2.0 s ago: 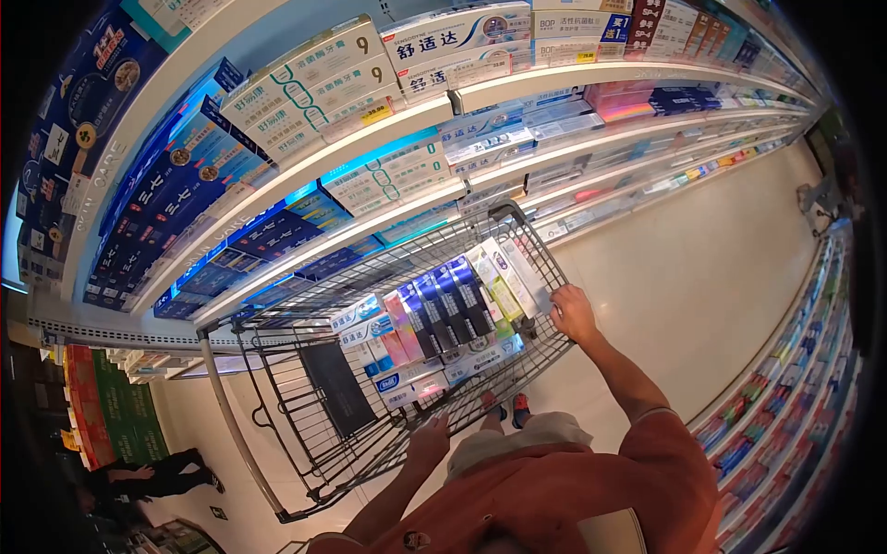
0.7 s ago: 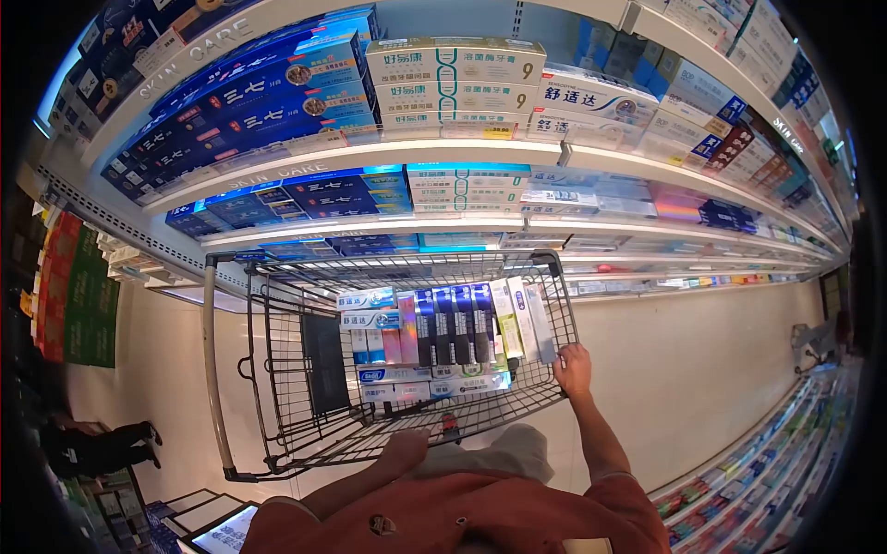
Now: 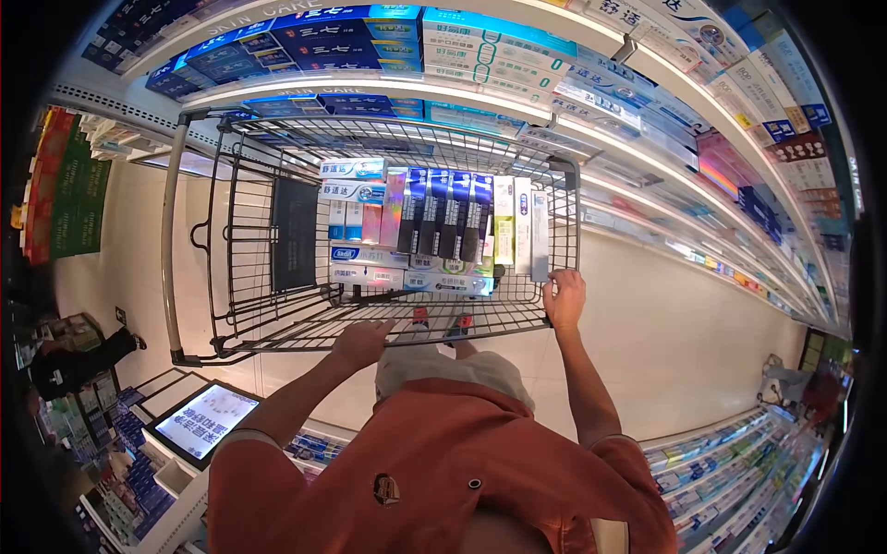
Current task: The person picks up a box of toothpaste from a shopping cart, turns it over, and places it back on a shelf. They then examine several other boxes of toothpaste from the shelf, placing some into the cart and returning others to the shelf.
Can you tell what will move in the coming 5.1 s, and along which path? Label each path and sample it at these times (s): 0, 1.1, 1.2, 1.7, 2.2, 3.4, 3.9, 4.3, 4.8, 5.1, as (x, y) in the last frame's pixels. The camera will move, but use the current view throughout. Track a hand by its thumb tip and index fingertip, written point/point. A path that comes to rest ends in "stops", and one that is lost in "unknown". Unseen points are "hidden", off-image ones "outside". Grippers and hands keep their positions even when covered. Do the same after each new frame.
white and blue Sensodyne toothpaste box: (352, 191) (351, 194) (351, 199) (376, 216) (503, 285) (577, 289) (588, 309) stops
left hand: (386, 343)/(389, 325) (357, 198)/(362, 183) (357, 204)/(363, 187) (379, 235)/(385, 205) (493, 304)/(518, 273) (519, 269)/(520, 251) (527, 262)/(531, 273) (541, 293)/(538, 254) (533, 297)/(533, 271) (539, 309)/(539, 273)
right hand: (551, 280)/(552, 277) (545, 284)/(545, 280) (544, 285)/(544, 282) (516, 276)/(523, 261) (548, 294)/(545, 276) (634, 309)/(628, 280) (657, 313)/(636, 303) (635, 324)/(642, 290) (631, 329)/(635, 291) (627, 328)/(637, 291)

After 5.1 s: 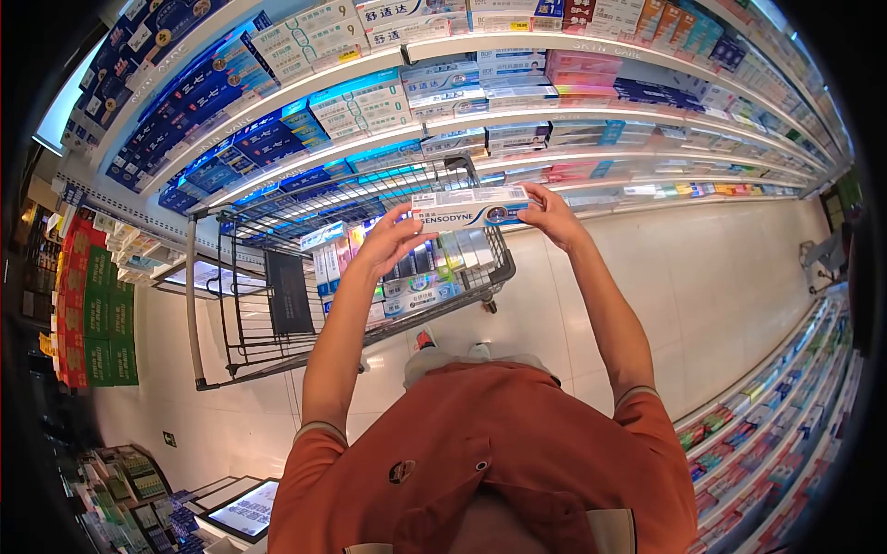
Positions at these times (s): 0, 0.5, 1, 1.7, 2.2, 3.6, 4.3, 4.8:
white and blue Sensodyne toothpaste box: (470, 211) (466, 211) (474, 214) (458, 138) (464, 92) (446, 85) stops
left hand: (420, 223)/(420, 208) (404, 203)/(415, 203) (424, 221)/(413, 192) (417, 152)/(414, 136) (432, 103)/(444, 111) (442, 99)/(437, 109) (428, 97)/(426, 100) (430, 102)/(432, 106)
right hand: (520, 214)/(516, 187) (513, 214)/(513, 189) (521, 215)/(518, 188) (501, 157)/(503, 134) (499, 106)/(502, 87) (484, 88)/(484, 70) (481, 92)/(487, 76) (484, 91)/(485, 84)

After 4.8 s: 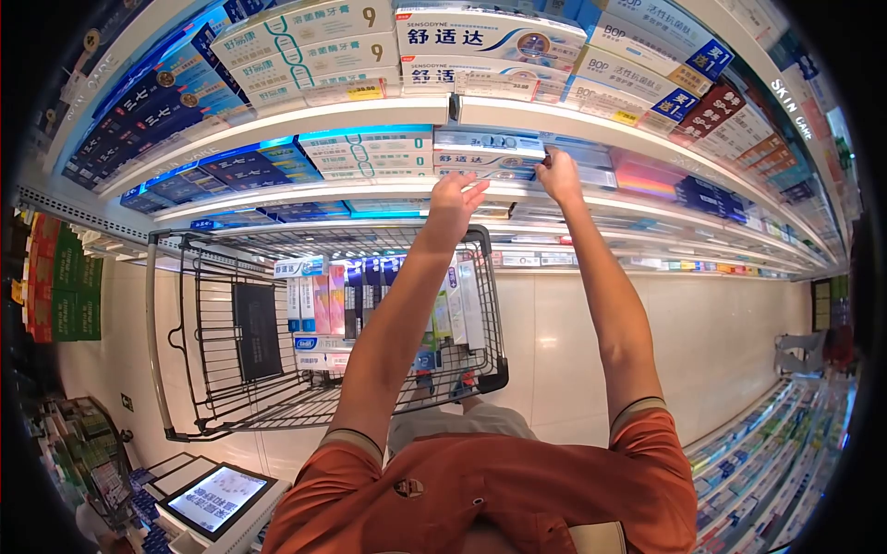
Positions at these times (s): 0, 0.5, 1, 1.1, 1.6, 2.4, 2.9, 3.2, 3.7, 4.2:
white and blue Sensodyne toothpaste box: (298, 267) (298, 267) (298, 267) (298, 267) (298, 267) (298, 267) (298, 267) (297, 267) (300, 274) (315, 277)
left hand: (466, 175)/(465, 172) (465, 177)/(456, 175) (463, 176)/(452, 173) (461, 175)/(451, 174) (458, 171)/(449, 169) (458, 190)/(451, 184) (304, 276)/(298, 264) (305, 278)/(303, 258) (308, 277)/(310, 267) (329, 294)/(326, 260)
right hand: (536, 167)/(540, 155) (536, 165)/(540, 153) (531, 174)/(539, 156) (531, 174)/(542, 150) (530, 174)/(543, 151) (532, 173)/(544, 150) (533, 297)/(540, 282) (523, 348)/(531, 335) (541, 375)/(551, 363) (531, 341)/(537, 327)

